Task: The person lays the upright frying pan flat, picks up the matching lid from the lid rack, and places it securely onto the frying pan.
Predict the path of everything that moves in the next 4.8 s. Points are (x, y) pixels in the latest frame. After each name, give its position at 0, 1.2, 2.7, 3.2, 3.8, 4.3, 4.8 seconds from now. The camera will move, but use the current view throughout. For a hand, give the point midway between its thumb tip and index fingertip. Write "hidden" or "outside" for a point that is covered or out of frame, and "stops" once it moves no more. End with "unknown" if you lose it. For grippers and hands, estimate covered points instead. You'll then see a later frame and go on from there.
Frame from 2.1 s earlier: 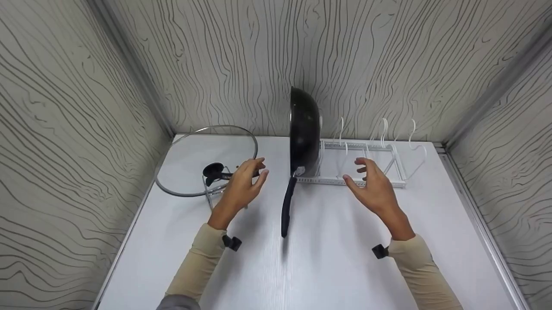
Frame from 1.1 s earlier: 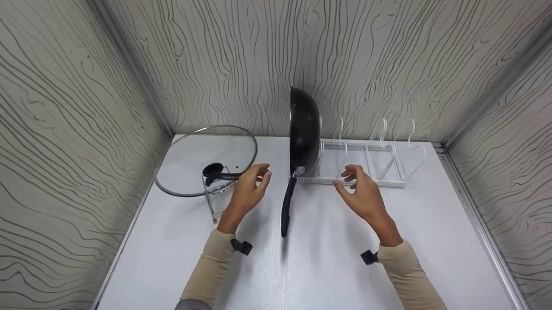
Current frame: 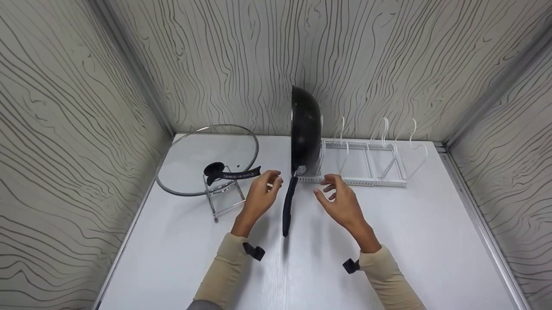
left hand: (288, 183) (296, 192) (302, 195) (303, 191) stops
right hand: (326, 191) (302, 209) (287, 219) stops

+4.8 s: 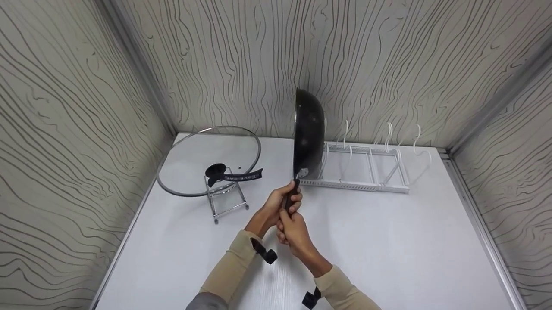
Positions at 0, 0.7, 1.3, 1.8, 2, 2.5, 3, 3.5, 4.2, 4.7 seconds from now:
black frying pan: (309, 133) (308, 131) (308, 131) (308, 128) (308, 128) (308, 128) (309, 127) (308, 124) (310, 120) (313, 115)

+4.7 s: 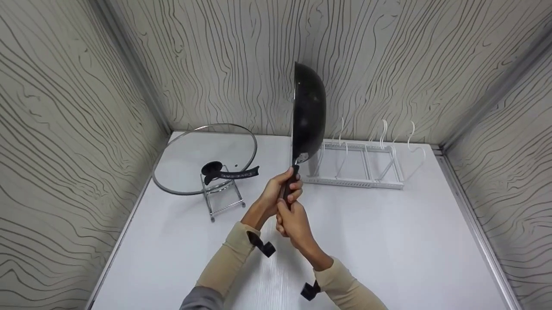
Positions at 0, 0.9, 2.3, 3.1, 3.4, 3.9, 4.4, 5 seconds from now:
black frying pan: (309, 113) (312, 106) (318, 98) (317, 95) (315, 96) (316, 97) (314, 101) (309, 106)
left hand: (301, 181) (305, 179) (311, 178) (311, 178) (310, 178) (314, 179) (317, 180) (316, 183)
right hand: (285, 214) (288, 214) (292, 213) (293, 215) (293, 216) stops

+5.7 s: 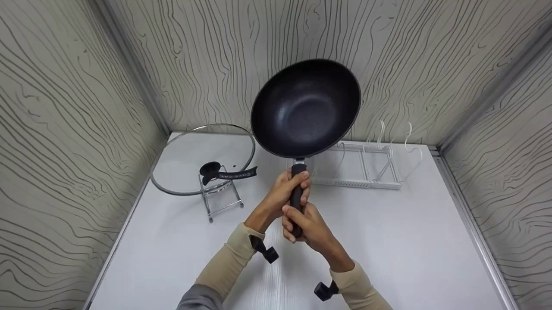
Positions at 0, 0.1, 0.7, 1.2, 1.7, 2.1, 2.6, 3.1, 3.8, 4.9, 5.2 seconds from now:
black frying pan: (306, 109) (306, 110) (305, 112) (303, 115) (303, 117) (302, 116) (301, 119) (305, 121) (313, 129) (319, 140) (320, 141)
left hand: (313, 186) (313, 186) (313, 186) (311, 187) (310, 187) (308, 188) (302, 191) (301, 192) (298, 198) (291, 206) (291, 207)
right hand: (292, 224) (293, 223) (291, 226) (290, 225) (290, 227) (302, 214) (335, 183) (357, 163) (366, 141) (368, 143) (370, 147)

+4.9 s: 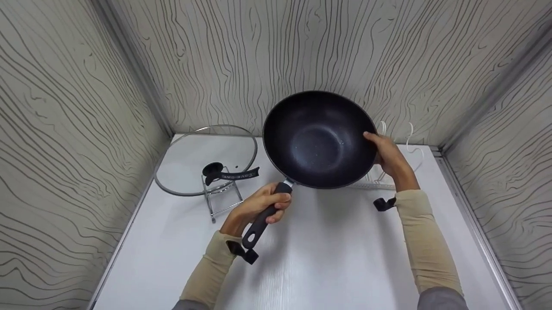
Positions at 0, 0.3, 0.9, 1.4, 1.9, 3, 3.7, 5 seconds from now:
black frying pan: (320, 140) (321, 142) (324, 143) (327, 144) (330, 144) (330, 145) (326, 147) (328, 158)
left hand: (293, 206) (293, 207) (292, 206) (293, 203) (293, 201) (286, 198) (281, 201) (274, 202)
right hand: (369, 143) (372, 147) (376, 151) (379, 155) (381, 157) (380, 159) (377, 154) (383, 161)

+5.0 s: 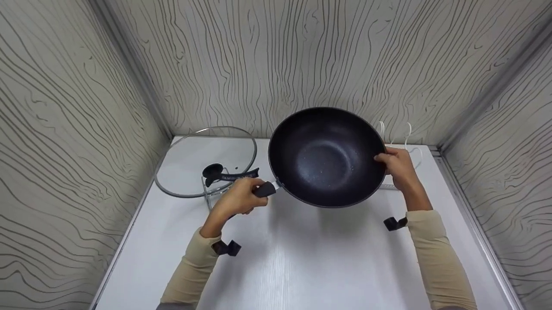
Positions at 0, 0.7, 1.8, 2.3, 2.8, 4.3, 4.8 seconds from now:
black frying pan: (327, 158) (326, 163) (330, 174) (330, 179) (328, 185) (321, 204) (319, 210)
left hand: (274, 203) (268, 202) (263, 209) (265, 212) (262, 217) (258, 230) (256, 234)
right hand: (382, 161) (383, 170) (387, 185) (386, 192) (383, 199) (376, 223) (372, 229)

